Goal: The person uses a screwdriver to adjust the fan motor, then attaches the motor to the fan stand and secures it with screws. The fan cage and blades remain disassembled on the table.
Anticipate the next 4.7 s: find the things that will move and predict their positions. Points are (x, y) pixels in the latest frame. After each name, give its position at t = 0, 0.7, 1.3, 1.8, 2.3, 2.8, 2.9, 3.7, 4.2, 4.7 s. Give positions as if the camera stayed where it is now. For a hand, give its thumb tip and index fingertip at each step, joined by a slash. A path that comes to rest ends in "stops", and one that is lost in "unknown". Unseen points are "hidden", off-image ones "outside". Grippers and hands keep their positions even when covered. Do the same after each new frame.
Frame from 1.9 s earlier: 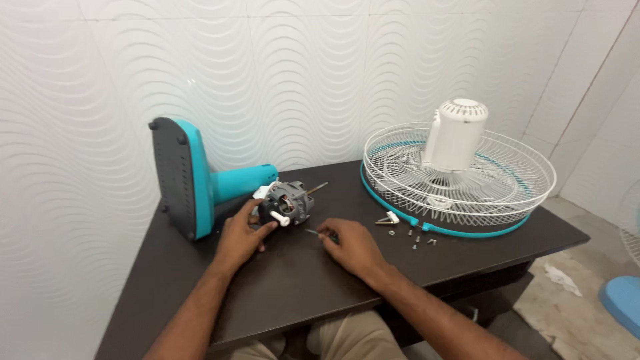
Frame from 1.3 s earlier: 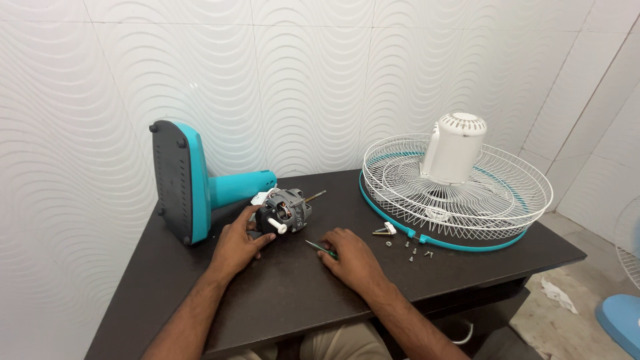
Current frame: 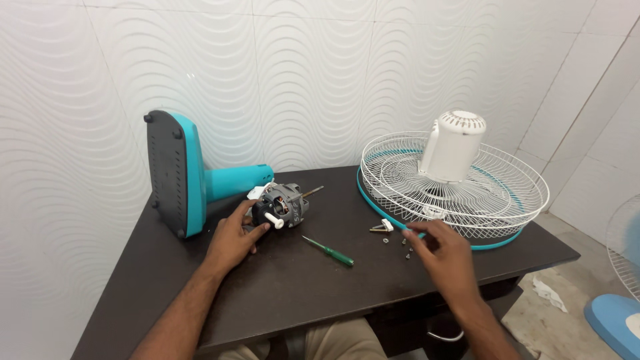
small metal screw: (408, 256) hidden hidden (293, 229) (287, 219) (277, 222) (275, 222) hidden hidden hidden
left hand: (268, 226)/(257, 199) (269, 225)/(260, 199) (264, 224)/(259, 199) (266, 228)/(257, 196) (263, 224)/(252, 192) (258, 217)/(255, 191) (255, 215)/(255, 192) (262, 218)/(260, 197) stops
right hand: (406, 236)/(409, 226) (408, 255)/(414, 252) (401, 251)/(404, 245) (297, 231)/(296, 229) (291, 218)/(289, 214) (280, 225)/(276, 219) (277, 225)/(274, 218) (272, 230)/(272, 224) (270, 228)/(271, 225) (269, 227)/(275, 227)

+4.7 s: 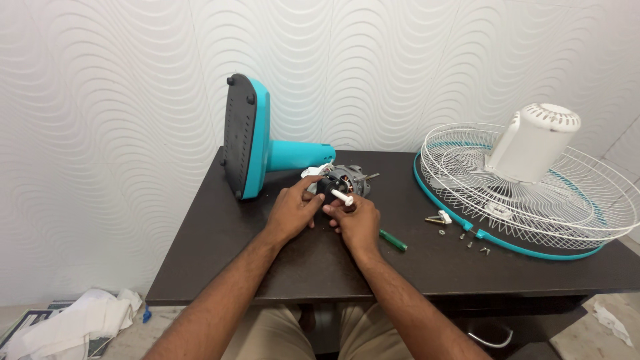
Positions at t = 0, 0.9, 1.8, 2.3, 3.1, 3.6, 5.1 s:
green-handled screwdriver: (388, 237) (388, 237) (377, 237) (341, 228) (331, 215) stops
right hand: (326, 206)/(332, 208) (327, 208)/(329, 207) (372, 246)/(385, 239) (334, 225)/(337, 211) (334, 218)/(333, 212) (333, 218)/(333, 212) (331, 218)/(332, 227)

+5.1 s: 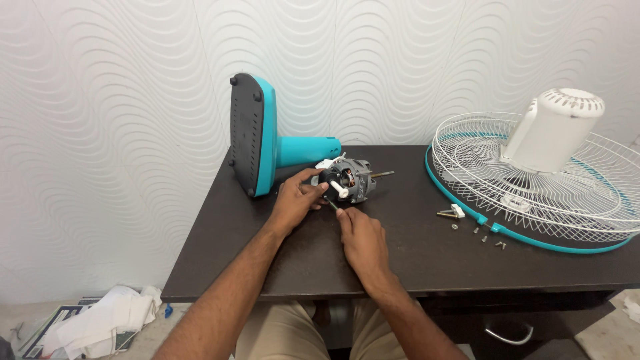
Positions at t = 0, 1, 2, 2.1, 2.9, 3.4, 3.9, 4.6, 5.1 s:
green-handled screwdriver: (336, 208) (343, 215) (344, 212) (337, 209) (338, 209) (347, 215) (345, 216) (341, 211) (336, 210)

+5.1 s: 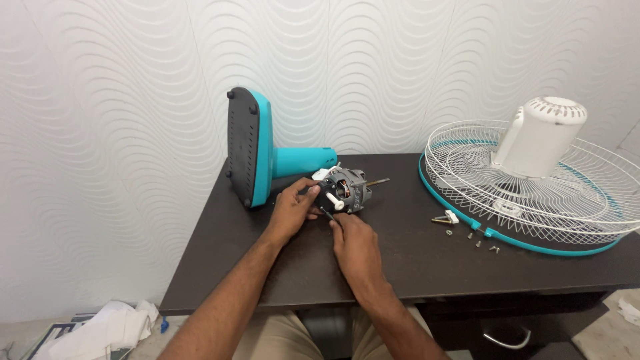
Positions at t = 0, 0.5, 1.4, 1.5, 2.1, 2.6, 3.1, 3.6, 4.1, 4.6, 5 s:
right hand: (334, 221)/(336, 217) (339, 226)/(345, 221) (334, 225)/(337, 224) (334, 227)/(335, 225) (332, 223)/(336, 220) (330, 220)/(329, 223) (331, 228)/(336, 233) (329, 227)/(339, 219) (330, 224)/(333, 227) (327, 217)/(324, 227) (328, 223)/(335, 220)

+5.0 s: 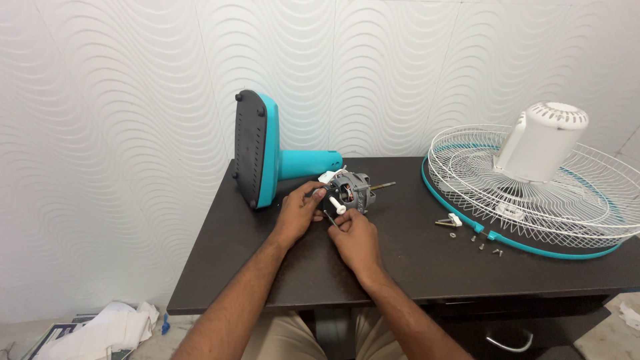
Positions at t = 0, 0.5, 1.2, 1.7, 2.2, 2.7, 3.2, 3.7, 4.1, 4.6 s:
green-handled screwdriver: (332, 221) (331, 220) (338, 224) (346, 227) (370, 210) (366, 207) (353, 199) (354, 206) (349, 202) (355, 202)
left hand: (323, 190)/(326, 187) (323, 192)/(326, 188) (327, 194)/(327, 188) (329, 194)/(328, 190) (333, 204)/(330, 183) (334, 208)/(327, 187) stops
right hand: (333, 226)/(340, 222) (332, 222)/(332, 225) (336, 225)/(336, 218) (344, 234)/(346, 225) (363, 209)/(361, 195) (358, 206)/(358, 195) (351, 207)/(352, 201) (351, 211)/(359, 200) (357, 202)/(354, 205) (352, 206)/(356, 200)

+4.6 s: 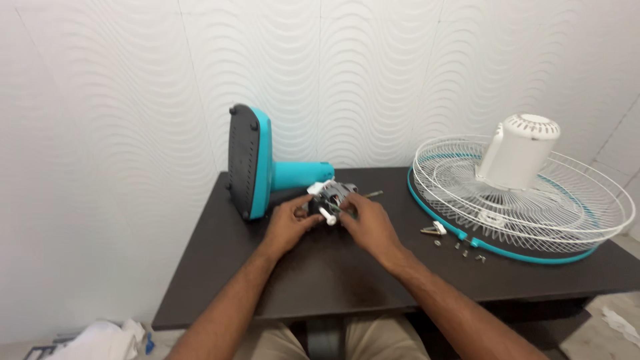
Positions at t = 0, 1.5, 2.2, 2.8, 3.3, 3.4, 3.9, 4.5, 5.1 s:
green-handled screwdriver: (343, 209) (344, 210) (375, 215) (365, 224) (345, 229) (347, 229) (374, 221) (376, 223) (380, 221)
grey fan motor: (334, 200) (336, 201) (336, 205) (336, 207) (336, 208) (337, 208) (347, 210) stops
left hand: (322, 218)/(313, 194) (325, 222)/(314, 195) (325, 225)/(316, 198) (297, 202)/(301, 188) (273, 170)/(266, 129) (268, 174)/(263, 129) (249, 175)/(246, 130) (249, 165)/(254, 129) (320, 199)/(314, 187)
right hand: (341, 213)/(344, 206) (348, 211)/(344, 222) (370, 215)/(364, 221) (351, 219)/(358, 239) (333, 229)/(336, 227) (337, 228)/(342, 230) (367, 223)/(368, 224) (363, 220)/(367, 233) (362, 221)/(368, 225)

